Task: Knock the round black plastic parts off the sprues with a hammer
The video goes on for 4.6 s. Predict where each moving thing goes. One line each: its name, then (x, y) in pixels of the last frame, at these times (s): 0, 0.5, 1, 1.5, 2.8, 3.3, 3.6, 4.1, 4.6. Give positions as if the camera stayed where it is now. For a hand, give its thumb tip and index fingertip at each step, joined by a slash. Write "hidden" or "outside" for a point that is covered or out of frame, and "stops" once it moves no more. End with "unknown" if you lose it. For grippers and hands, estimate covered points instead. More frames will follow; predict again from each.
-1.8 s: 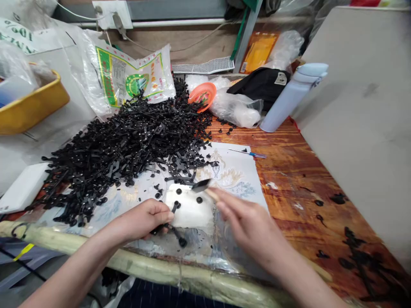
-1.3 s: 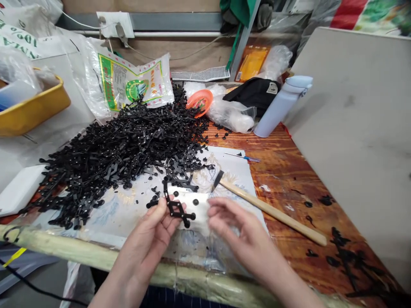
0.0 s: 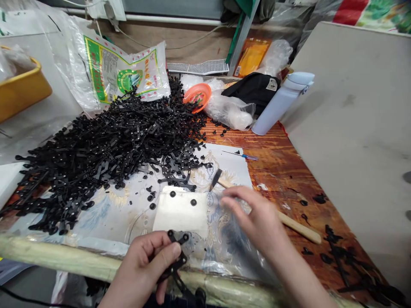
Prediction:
wooden-handled hammer: (262, 206) (262, 203) (273, 241) (271, 245) (270, 242) (271, 242) (276, 244) (262, 215) (260, 236)
black plastic cross-linked piece: (176, 259) (183, 230) (185, 221) (188, 218) (189, 218) (191, 220) (191, 222) (190, 222) (188, 224)
left hand: (182, 241)/(172, 267) (186, 212)/(181, 230) (191, 204)/(183, 218) (195, 204)/(187, 219) (196, 204)/(186, 218) (197, 205)/(187, 221) (198, 205)/(186, 218) (194, 205)/(189, 220) (192, 206)/(189, 220)
right hand: (223, 199)/(220, 200) (238, 189)/(237, 189) (233, 209)/(228, 211) (234, 208)/(228, 209) (234, 208)/(229, 209) (236, 208)/(230, 208) (237, 208)/(229, 208) (241, 218)/(226, 190) (226, 217)/(211, 199)

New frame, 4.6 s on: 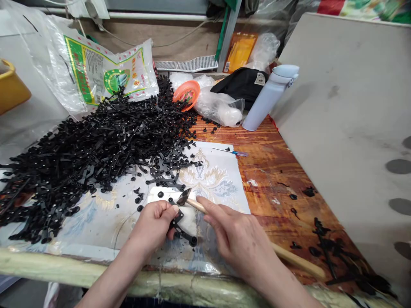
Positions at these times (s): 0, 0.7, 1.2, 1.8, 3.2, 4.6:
wooden-handled hammer: (243, 232) (197, 214) (183, 201) (180, 204) (226, 232) (215, 224)
black plastic cross-linked piece: (175, 223) (175, 257) (139, 252) (131, 238) (152, 228) (143, 224)
left hand: (180, 205)/(176, 219) (177, 239)/(173, 245) (150, 233)/(145, 241) (144, 222)/(138, 225) (165, 214)/(152, 219) (160, 212)/(152, 217)
right hand: (212, 214)/(198, 196) (176, 227)/(180, 226) (162, 211)/(167, 213) (167, 212)/(166, 206) (202, 208)/(193, 205) (197, 220)/(185, 196)

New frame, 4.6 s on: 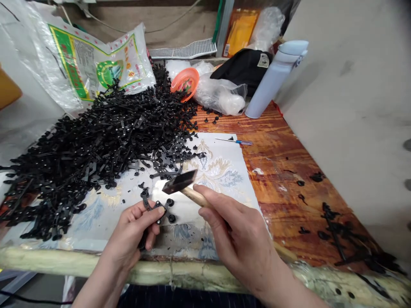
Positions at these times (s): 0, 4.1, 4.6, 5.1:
right hand: (204, 213)/(191, 190) (199, 162)/(197, 158) (188, 150)/(190, 142) (182, 151)/(185, 145)

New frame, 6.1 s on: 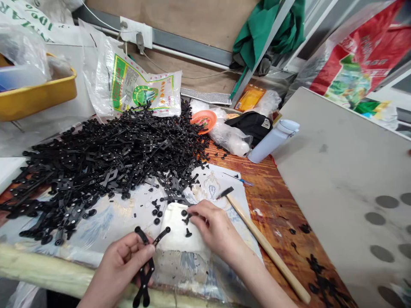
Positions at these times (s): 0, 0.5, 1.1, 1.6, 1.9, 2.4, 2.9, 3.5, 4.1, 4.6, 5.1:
wooden-handled hammer: (258, 235) (258, 235) (258, 235) (258, 235) (258, 235) (258, 235) (263, 238) (266, 243) (285, 271) (267, 275) (265, 274)
black plastic cross-linked piece: (148, 257) (149, 259) (149, 260) (148, 261) (148, 259) (148, 258) (171, 266) (183, 271) (181, 269) (181, 271) (177, 265)
round black plastic cap: (191, 214) (195, 220) (193, 220) (192, 220) (192, 220) (194, 223) stops
left hand: (157, 243)/(154, 248) (160, 244)/(155, 249) (160, 244)/(156, 249) (162, 245)/(157, 249) (162, 245)/(157, 250) (161, 243)/(156, 250) (180, 247)/(169, 265) (193, 249)/(182, 261) (191, 248)/(176, 262) (194, 244)/(178, 263) (191, 243)/(176, 260)
right hand: (197, 218)/(188, 215) (200, 222)/(194, 220) (177, 229)/(177, 239) (194, 236)/(187, 238) (198, 242)/(190, 249) (199, 225)/(195, 226) (239, 211)/(237, 205) (240, 213)/(238, 210) (243, 237)/(229, 229) (229, 254)/(211, 236) (227, 250)/(210, 233)

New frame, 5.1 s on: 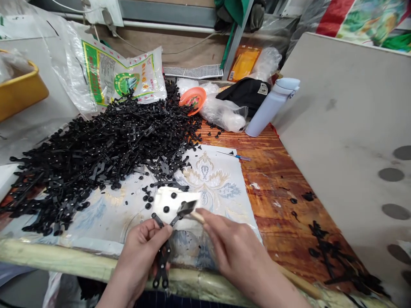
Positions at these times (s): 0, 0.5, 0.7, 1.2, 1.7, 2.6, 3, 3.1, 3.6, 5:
wooden-handled hammer: (241, 245) (242, 252) (246, 254) (248, 255) (232, 231) (223, 225) (228, 222) (226, 234) (228, 226) (232, 243)
black plastic cross-linked piece: (162, 245) (152, 228) (152, 228) (154, 229) (156, 227) (151, 226) (151, 223) (150, 224) (149, 224) (148, 229)
round black plastic cap: (180, 215) (175, 233) (173, 235) (174, 238) (172, 240) (164, 243) (160, 243) (159, 244) (158, 245) (163, 244)
left hand: (175, 224)/(163, 240) (166, 218)/(150, 235) (167, 218)/(152, 233) (170, 219)/(154, 235) (168, 221)/(152, 233) (162, 221)/(146, 225) (159, 222)/(144, 224) (158, 222)/(144, 224) (160, 224)/(146, 227) (165, 225)/(150, 236)
right hand: (210, 227)/(195, 212) (217, 233)/(203, 219) (218, 232)/(204, 218) (218, 231)/(204, 219) (202, 219)/(186, 198) (196, 217)/(180, 203) (198, 214)/(181, 199) (197, 217)/(183, 204) (196, 218)/(181, 200) (197, 225)/(179, 203)

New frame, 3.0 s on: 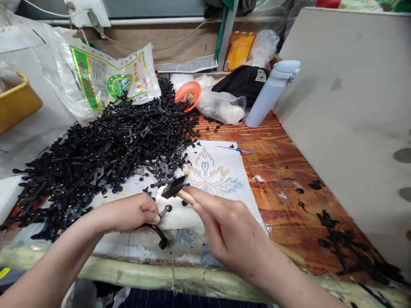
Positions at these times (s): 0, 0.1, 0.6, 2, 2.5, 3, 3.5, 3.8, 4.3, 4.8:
wooden-handled hammer: (225, 221) (225, 233) (226, 225) (228, 245) (229, 231) (249, 204) stops
black plastic cross-linked piece: (152, 225) (151, 225) (150, 226) (149, 230) (150, 231) (159, 209) (159, 218) (174, 226) (179, 253) (169, 249)
round black plastic cap: (163, 243) (162, 244) (161, 245) (166, 245) (168, 243) (174, 219) (179, 218) (196, 228) (198, 245) (200, 264)
round black plastic cap: (168, 208) (168, 208) (168, 208) (168, 208) (166, 210) (164, 224) hidden hidden hidden hidden
left hand: (160, 223)/(145, 227) (159, 223)/(145, 226) (161, 224)/(147, 228) (165, 225)/(152, 237) (166, 225)/(152, 235) (152, 199)/(154, 195) (155, 219)/(157, 216) (169, 268)/(167, 256) unknown
right hand: (197, 213)/(180, 199) (197, 215)/(182, 204) (195, 217)/(179, 200) (196, 224)/(178, 203) (204, 204)/(187, 193) (205, 198)/(201, 183) (168, 234)/(172, 227) (186, 245)/(192, 242) (179, 252)/(191, 247) (218, 190)/(217, 183)

